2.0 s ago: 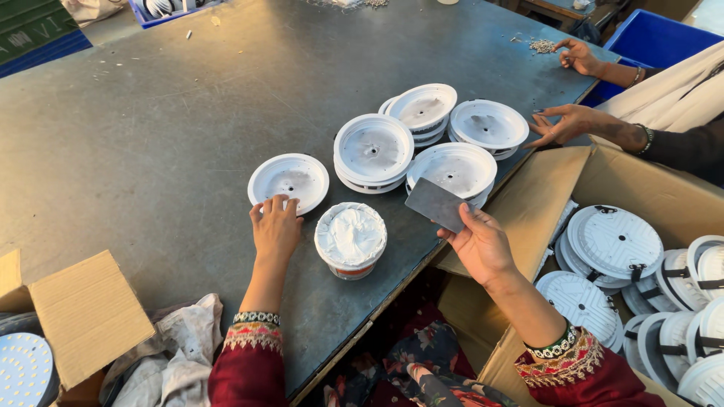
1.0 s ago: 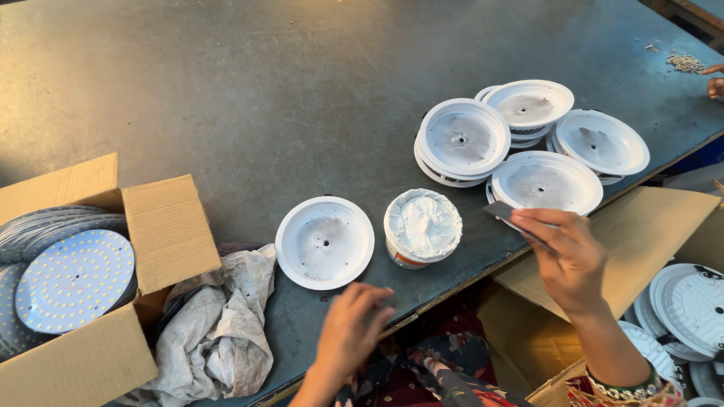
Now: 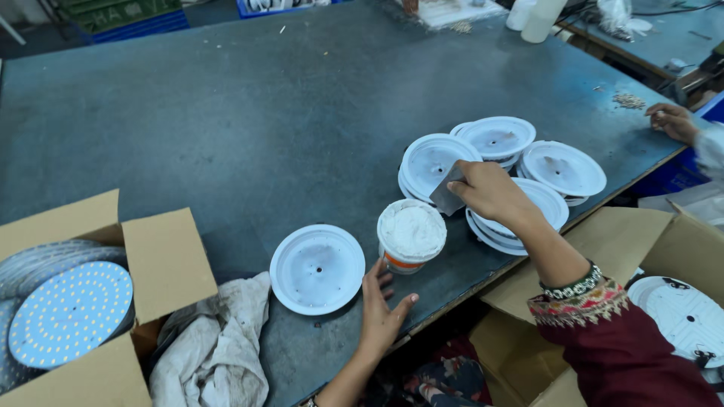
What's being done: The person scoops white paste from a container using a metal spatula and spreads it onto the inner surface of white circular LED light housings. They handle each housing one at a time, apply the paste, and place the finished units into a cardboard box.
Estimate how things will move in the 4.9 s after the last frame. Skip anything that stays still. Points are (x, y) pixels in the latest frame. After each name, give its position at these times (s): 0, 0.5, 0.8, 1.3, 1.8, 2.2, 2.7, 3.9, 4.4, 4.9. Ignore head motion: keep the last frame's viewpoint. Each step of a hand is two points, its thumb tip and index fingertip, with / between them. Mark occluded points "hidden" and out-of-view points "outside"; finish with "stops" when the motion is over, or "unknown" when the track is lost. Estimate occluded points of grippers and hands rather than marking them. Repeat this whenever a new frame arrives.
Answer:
flat metal spatula: (449, 192) (431, 189) (417, 190) (390, 194) (398, 216) (405, 236) (414, 209) (411, 215) (416, 213) (398, 211)
left hand: (419, 297)/(379, 256) (420, 279)/(370, 242) (419, 279)/(370, 241) (421, 279)/(371, 241) (420, 279)/(371, 242) stops
right hand: (448, 185)/(456, 179) (432, 182)/(434, 175) (420, 184)/(418, 176) (393, 196)/(388, 193) (398, 223)/(388, 226) (427, 247)/(422, 245) (439, 213)/(418, 211) (442, 209)/(419, 211) (444, 209)/(421, 213) (427, 218)/(407, 215)

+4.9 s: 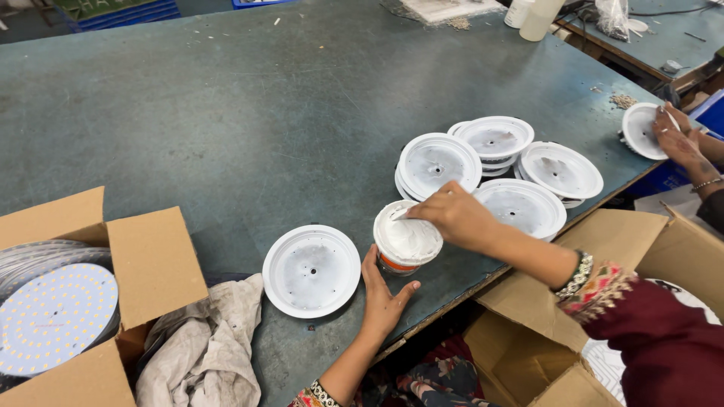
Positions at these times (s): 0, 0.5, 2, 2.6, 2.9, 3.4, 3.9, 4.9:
flat metal spatula: (404, 215) (408, 206) (420, 204) (426, 223) (414, 224) (415, 226) (447, 201) (441, 245)
left hand: (419, 284)/(372, 246) (420, 285)/(373, 247) (420, 284)/(373, 246) (423, 282)/(376, 244) (421, 283)/(376, 244) (421, 283)/(376, 245) (435, 312)/(384, 270) (443, 328)/(412, 281)
right hand: (433, 223)/(412, 219) (423, 218)/(406, 215) (438, 203)/(424, 196) (455, 232)/(430, 227) (446, 219)/(421, 217) (441, 218)/(417, 216) (450, 198)/(439, 190) (470, 266)/(445, 254)

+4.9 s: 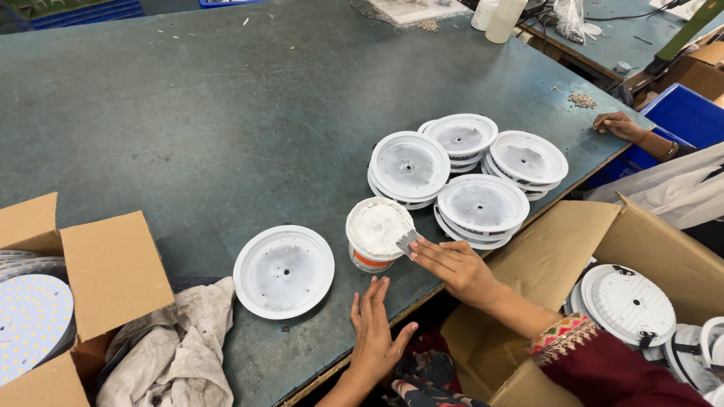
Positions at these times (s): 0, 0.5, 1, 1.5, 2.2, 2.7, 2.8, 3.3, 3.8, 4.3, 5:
flat metal spatula: (411, 243) (406, 217) (389, 213) (390, 200) (387, 207) (385, 210) (387, 218) (391, 229) (397, 204) (411, 186) (414, 177)
left hand: (415, 325)/(383, 281) (413, 322)/(383, 280) (411, 323)/(383, 281) (410, 323)/(384, 282) (408, 323)/(383, 282) (409, 324)/(385, 283) (409, 323)/(385, 283) (409, 324)/(385, 283) (409, 322)/(385, 282) (408, 322)/(385, 283) (430, 324)/(413, 275)
right hand: (439, 263)/(414, 252) (420, 212)/(408, 206) (407, 216)/(387, 212) (405, 199)/(393, 194) (417, 211)/(392, 210) (417, 214)/(392, 212) (417, 215)/(392, 211) (421, 241)/(394, 233) (413, 200)/(402, 195) (431, 187)/(423, 179) (430, 176)/(420, 168)

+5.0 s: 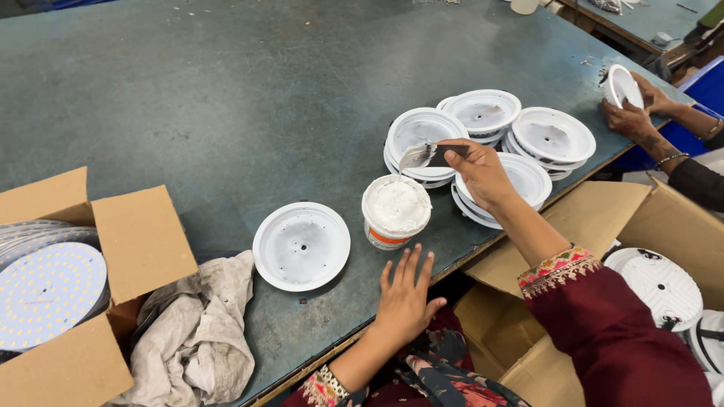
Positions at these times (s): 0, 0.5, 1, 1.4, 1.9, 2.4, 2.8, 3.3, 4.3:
flat metal spatula: (431, 156) (406, 162) (403, 157) (397, 154) (394, 152) (391, 149) (388, 147) (314, 204) (310, 240)
white round LED housing: (301, 246) (301, 246) (301, 246) (301, 246) (301, 246) (284, 242) (314, 250) (323, 258) (326, 255)
white paste tub with orange label: (396, 211) (393, 215) (384, 207) (365, 199) stops
left hand: (445, 303)/(429, 254) (442, 282)/(419, 241) (434, 263)/(412, 227) (432, 275)/(409, 236) (367, 287)/(343, 250) (249, 237)/(220, 227) (270, 247)/(265, 239) (275, 256)/(283, 250) (279, 253)/(286, 248)
right hand: (447, 155)/(437, 147) (427, 161)/(414, 154) (426, 157)/(412, 149) (422, 155)/(412, 146) unknown

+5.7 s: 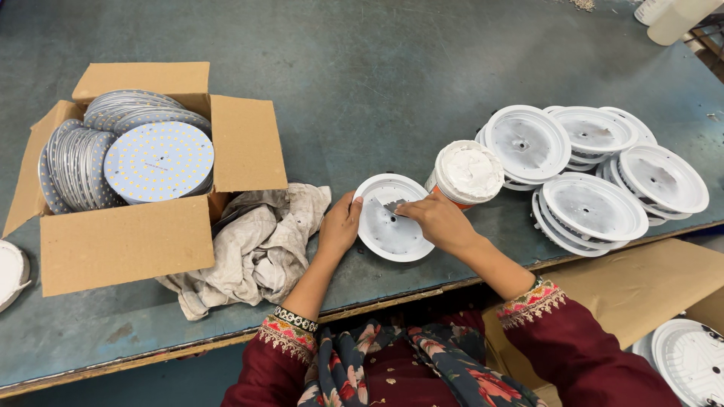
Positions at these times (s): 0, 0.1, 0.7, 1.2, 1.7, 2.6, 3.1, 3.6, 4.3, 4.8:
flat metal spatula: (397, 207) (399, 209) (408, 227) (416, 213) (368, 222) (396, 231) (406, 217) (401, 203) (399, 221) (435, 223)
white round LED housing: (395, 217) (396, 217) (396, 217) (374, 231) (380, 232) (381, 235) (375, 225) (382, 215) (384, 223) (387, 230)
left hand: (359, 197)/(360, 193) (359, 197)/(360, 193) (358, 197)/(361, 191) (341, 233)/(328, 221) (340, 219)/(334, 209) (341, 220)/(336, 210) (342, 235)/(328, 218) (341, 197)/(331, 192) (352, 197)/(355, 190) (350, 209)/(352, 199)
right hand: (419, 215)/(400, 210) (423, 217)/(403, 211) (418, 244)/(404, 234) (433, 224)/(421, 211) (393, 217)/(371, 223) (422, 240)/(400, 236) (428, 228)/(414, 217) (419, 213)/(409, 204) (415, 238)/(399, 229) (448, 221)/(435, 216)

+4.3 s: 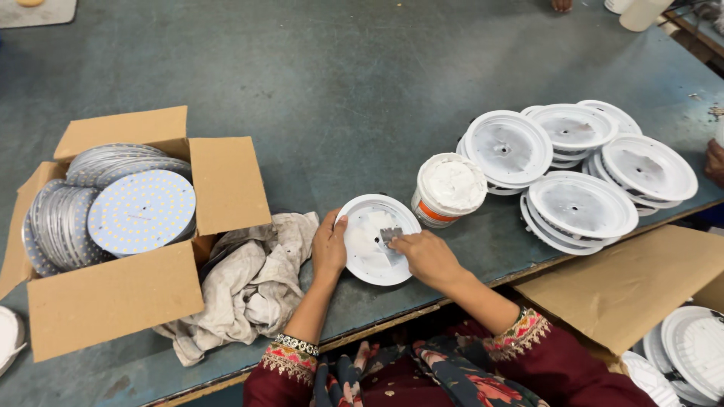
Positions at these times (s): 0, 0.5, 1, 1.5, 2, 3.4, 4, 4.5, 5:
flat metal spatula: (393, 236) (427, 235) (401, 237) (389, 256) (482, 173) (460, 170) (471, 197) (479, 186) (371, 229)
left hand: (344, 217)/(347, 210) (344, 228)/(345, 218) (339, 243)/(335, 226) (333, 245)/(331, 231) (336, 243)/(335, 229) (333, 242)/(332, 230) (333, 240)/(332, 226) (334, 240)/(333, 226) (338, 238)/(339, 225)
right hand: (410, 251)/(393, 243) (439, 232)/(426, 228) (415, 248)/(405, 236) (396, 273)/(386, 264) (507, 193)/(492, 173) (479, 167)/(468, 162) (483, 196)/(474, 186) (484, 183)/(482, 171) (382, 235)/(372, 229)

